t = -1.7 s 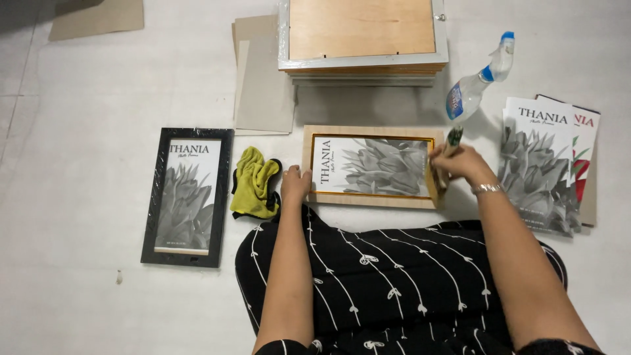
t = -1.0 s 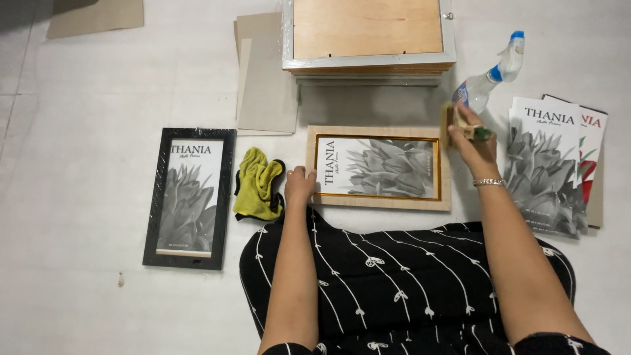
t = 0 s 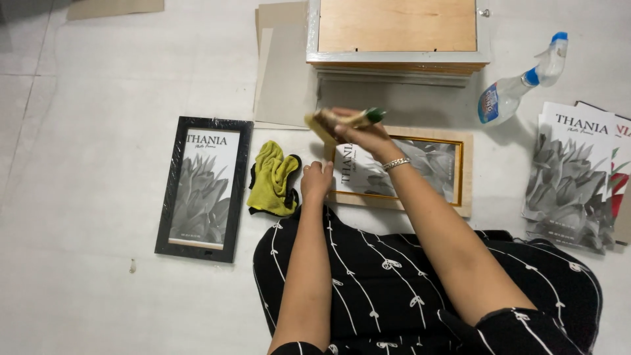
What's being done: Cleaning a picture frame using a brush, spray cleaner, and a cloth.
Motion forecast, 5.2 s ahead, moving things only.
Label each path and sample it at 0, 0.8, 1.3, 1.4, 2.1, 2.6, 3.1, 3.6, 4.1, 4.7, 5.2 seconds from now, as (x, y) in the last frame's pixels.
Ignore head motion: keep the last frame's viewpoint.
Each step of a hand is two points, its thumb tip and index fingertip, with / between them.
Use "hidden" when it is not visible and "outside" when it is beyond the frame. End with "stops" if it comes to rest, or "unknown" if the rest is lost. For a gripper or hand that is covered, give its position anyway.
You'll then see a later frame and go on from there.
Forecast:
wide paintbrush with green-tipped handle: (340, 124) (358, 175) (429, 185) (459, 186) (473, 125) (437, 125) (398, 140) (371, 139) (358, 160) (346, 167) (350, 127)
left hand: (331, 163)/(321, 168) (316, 149)/(319, 163) (316, 148)/(319, 163) (317, 149)/(320, 164) (318, 151)/(319, 165) (318, 150)/(320, 165) (318, 150)/(320, 165) (320, 151)/(322, 167) (315, 150)/(323, 168) (299, 149)/(323, 164) (296, 148)/(314, 157)
right hand: (332, 126)/(334, 110) (349, 179)/(346, 165) (430, 193)/(419, 183) (456, 195)/(448, 185) (462, 131)/(463, 119) (425, 129)/(433, 118) (388, 144)/(387, 128) (363, 144)/(363, 127) (351, 170)/(344, 157) (340, 176)/(333, 162) (335, 130)/(342, 116)

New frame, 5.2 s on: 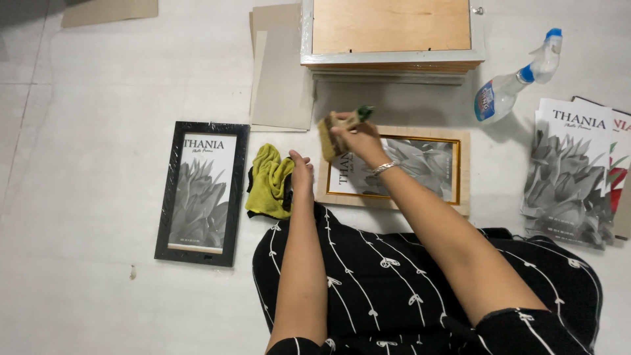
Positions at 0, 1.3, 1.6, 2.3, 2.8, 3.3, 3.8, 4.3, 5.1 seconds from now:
wide paintbrush with green-tipped handle: (343, 128) (340, 157) (429, 164) (366, 186) (392, 179) (486, 184) (472, 131) (450, 115) (365, 165)
right hand: (329, 131)/(335, 117) (328, 155)/(333, 144) (420, 165)/(426, 154) (357, 184)/(358, 165) (380, 184)/(382, 170) (476, 190)/(480, 171) (461, 135)/(471, 127) (438, 118)/(446, 117) (362, 168)/(357, 158)

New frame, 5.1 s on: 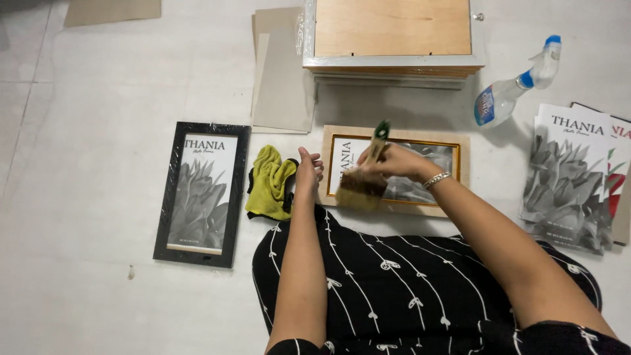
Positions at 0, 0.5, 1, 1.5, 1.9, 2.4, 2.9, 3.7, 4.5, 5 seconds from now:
wide paintbrush with green-tipped handle: (368, 170) (352, 162) (353, 110) (416, 142) (473, 150) (377, 160) (497, 178) (455, 187) (512, 172) (509, 173)
right hand: (365, 172)/(360, 163) (349, 166)/(346, 153) (344, 116)/(349, 109) (410, 138)/(414, 131) (458, 142)/(464, 140) (371, 159)/(376, 150) (476, 168)/(488, 163) (441, 185)/(448, 178) (494, 182)/(487, 176) (506, 87)/(542, 74)

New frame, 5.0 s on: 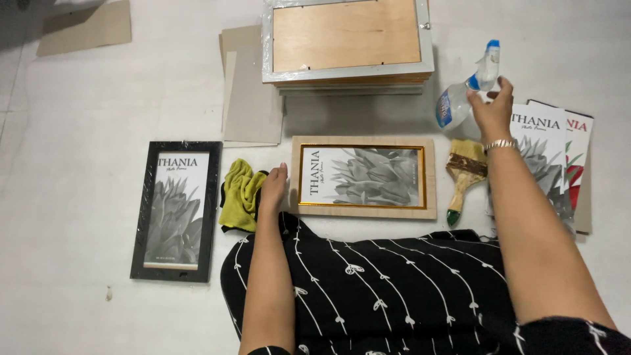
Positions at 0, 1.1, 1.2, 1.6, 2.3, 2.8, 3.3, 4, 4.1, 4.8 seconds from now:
clear spray bottle with blue nozzle: (466, 93) (455, 199) (444, 200) (395, 199) (465, 116) (466, 102) stops
yellow-green and dark gray cloth: (242, 196) (242, 196) (242, 196) (242, 196) (242, 196) (240, 201) (247, 183) (348, 211) (351, 213) (341, 213)
left hand: (284, 164)/(286, 173) (291, 167)/(291, 175) (291, 166)/(291, 175) (292, 166)/(292, 174) (289, 170)/(292, 177) (272, 168)/(265, 165) (256, 180)/(235, 176) (355, 205)/(345, 184) (358, 213)/(349, 190) (322, 172)/(329, 177)
right hand: (467, 92)/(500, 78) (427, 181)/(441, 184) (416, 180)/(429, 181) (368, 181)/(380, 182) (473, 99)/(493, 81) (468, 102)/(499, 79) (426, 169)/(431, 157) (354, 188)/(361, 177) (365, 191)/(371, 184) (373, 221)/(372, 206)

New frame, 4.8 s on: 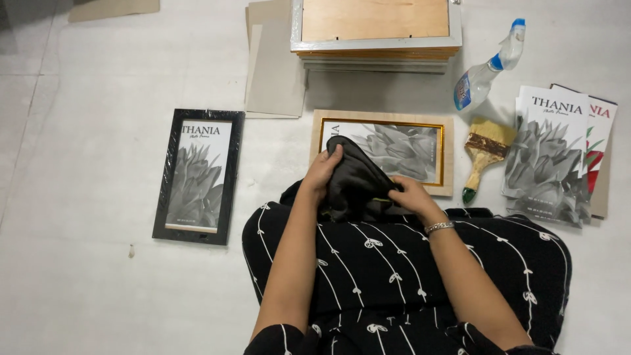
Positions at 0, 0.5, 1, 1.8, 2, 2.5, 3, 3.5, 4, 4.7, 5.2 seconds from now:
yellow-green and dark gray cloth: (357, 184) (369, 178) (372, 179) (389, 162) (387, 174) (379, 186) (376, 174) (365, 179) (396, 179) (373, 161) (371, 164)
left hand: (340, 145)/(346, 152) (330, 143)/(335, 147) (325, 144)/(322, 138) (331, 179)/(342, 147) (335, 181)/(341, 169) (337, 162)/(331, 164) (338, 162)/(333, 163) (343, 163)/(336, 160) (391, 224)/(394, 212) (359, 152)/(369, 149) (371, 155)/(359, 152)
right hand: (387, 196)/(386, 182) (419, 174)/(411, 165) (414, 194)/(408, 162) (434, 181)/(438, 147) (444, 178)/(442, 161) (438, 168)/(439, 170) (427, 184)/(427, 165) (408, 193)/(398, 171) (415, 163)/(420, 161) (376, 184)/(389, 174) (381, 185)/(398, 178)

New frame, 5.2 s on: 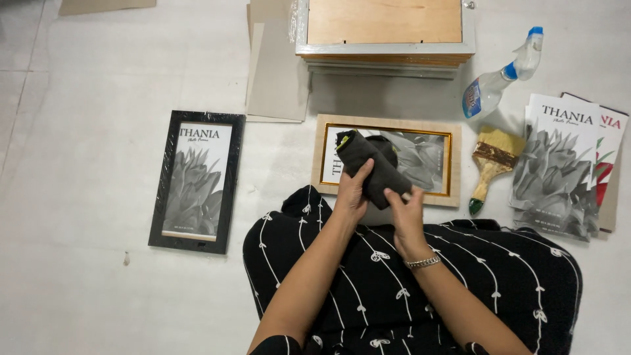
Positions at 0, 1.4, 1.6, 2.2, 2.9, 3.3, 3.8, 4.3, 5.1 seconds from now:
yellow-green and dark gray cloth: (374, 169) (386, 178) (388, 179) (383, 207) (371, 189) (373, 160) (375, 163) (395, 175) (440, 190)
left hand: (374, 159)/(361, 154) (369, 159)/(373, 161) (370, 157)/(367, 164) (386, 215)/(387, 197) (373, 169)/(364, 154) (307, 150)/(299, 148) (311, 154)/(302, 154) (305, 162)/(282, 160) (303, 164)/(281, 158)
right hand: (383, 190)/(401, 183) (393, 192)/(392, 176) (392, 193)/(389, 175) (381, 213)/(382, 181) (359, 218)/(370, 177) (369, 158)/(372, 138) (369, 163)/(365, 148) (387, 171)/(388, 157) (438, 192)/(432, 183)

